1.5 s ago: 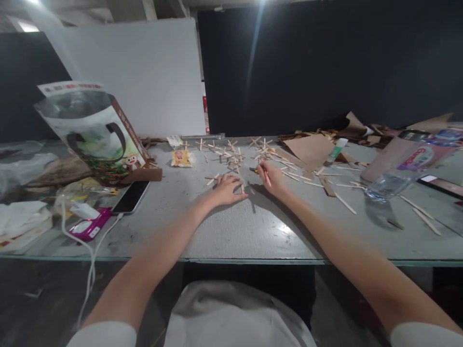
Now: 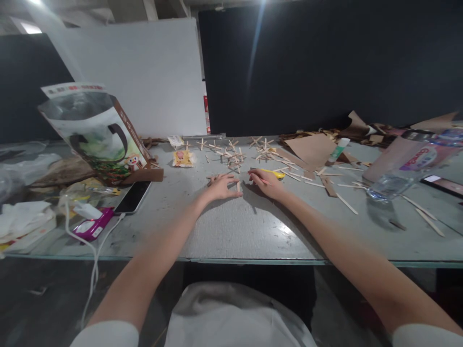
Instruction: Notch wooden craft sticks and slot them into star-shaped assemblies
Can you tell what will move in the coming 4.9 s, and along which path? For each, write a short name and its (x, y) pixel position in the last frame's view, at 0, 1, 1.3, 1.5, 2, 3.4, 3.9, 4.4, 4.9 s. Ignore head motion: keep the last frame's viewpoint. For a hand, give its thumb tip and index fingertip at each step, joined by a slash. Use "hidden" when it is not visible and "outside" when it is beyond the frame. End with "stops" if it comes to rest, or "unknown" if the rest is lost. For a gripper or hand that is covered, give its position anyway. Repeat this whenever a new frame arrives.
red pencil: (260, 178) (258, 182) (258, 176) (263, 179) (251, 183) stops
right hand: (252, 175)/(246, 176) (247, 179)/(242, 177) (244, 176)/(244, 180) (243, 180)/(247, 185) (248, 177)/(246, 185) (247, 182)/(249, 185) stops

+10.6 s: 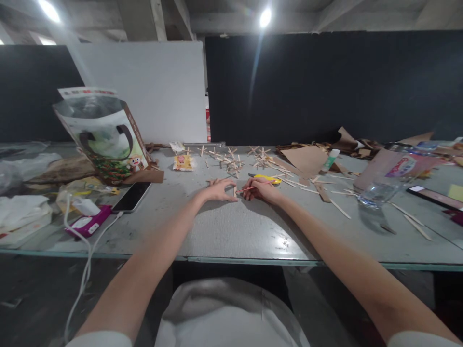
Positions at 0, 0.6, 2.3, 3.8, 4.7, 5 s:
red pencil: (249, 185) (249, 184) (249, 185) (249, 185) (262, 188) (263, 186)
short wooden craft stick: (235, 192) (235, 191) (235, 192) (236, 192) (233, 182) (232, 176)
left hand: (238, 202)/(237, 189) (238, 202)/(237, 188) (238, 202)/(237, 188) (237, 202)/(237, 188) (234, 193)/(237, 173) (233, 188)/(233, 166)

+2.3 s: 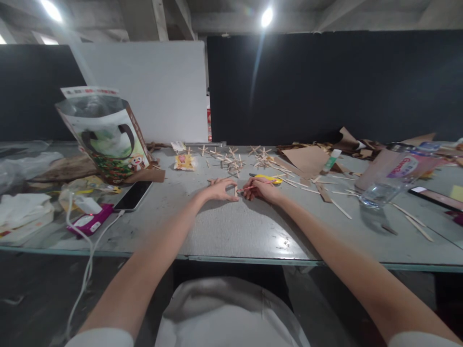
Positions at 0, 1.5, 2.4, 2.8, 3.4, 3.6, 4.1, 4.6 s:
red pencil: (250, 185) (250, 185) (263, 187) (264, 186) (257, 193) stops
short wooden craft stick: (236, 192) (236, 192) (234, 182) (233, 176) stops
left hand: (239, 202)/(238, 188) (238, 201)/(237, 188) (235, 193)/(238, 172) (234, 188)/(234, 166) (234, 178)/(230, 157) (234, 178)/(231, 156) stops
right hand: (247, 187)/(248, 188) (247, 187)/(247, 190) (253, 182)/(250, 184) (253, 181)/(249, 182) (247, 188)/(235, 181) stops

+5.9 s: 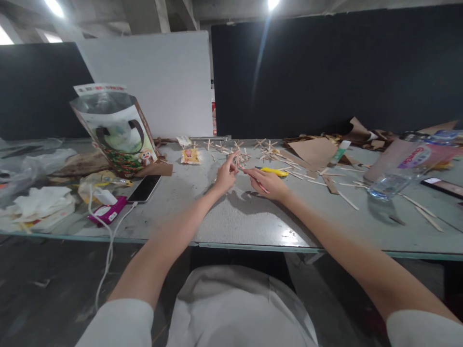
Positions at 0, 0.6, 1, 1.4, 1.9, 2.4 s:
short wooden craft stick: (237, 164) (237, 164) (236, 164) (236, 164) (234, 173) (233, 179)
left hand: (236, 172)/(241, 152) (237, 171)/(241, 152) (236, 171)/(240, 152) (235, 172)/(241, 153) (232, 180)/(239, 165) (235, 187)/(232, 175)

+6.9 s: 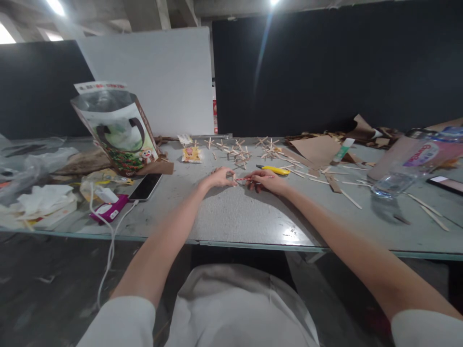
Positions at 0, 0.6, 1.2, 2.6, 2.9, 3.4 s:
red pencil: (256, 177) (267, 170) (262, 187) (261, 192) stops
left hand: (236, 186)/(234, 177) (237, 185)/(237, 171) (237, 182)/(242, 164) stops
right hand: (247, 177)/(244, 180) (256, 167)/(251, 167) (251, 182)/(242, 175) (248, 185)/(243, 183) stops

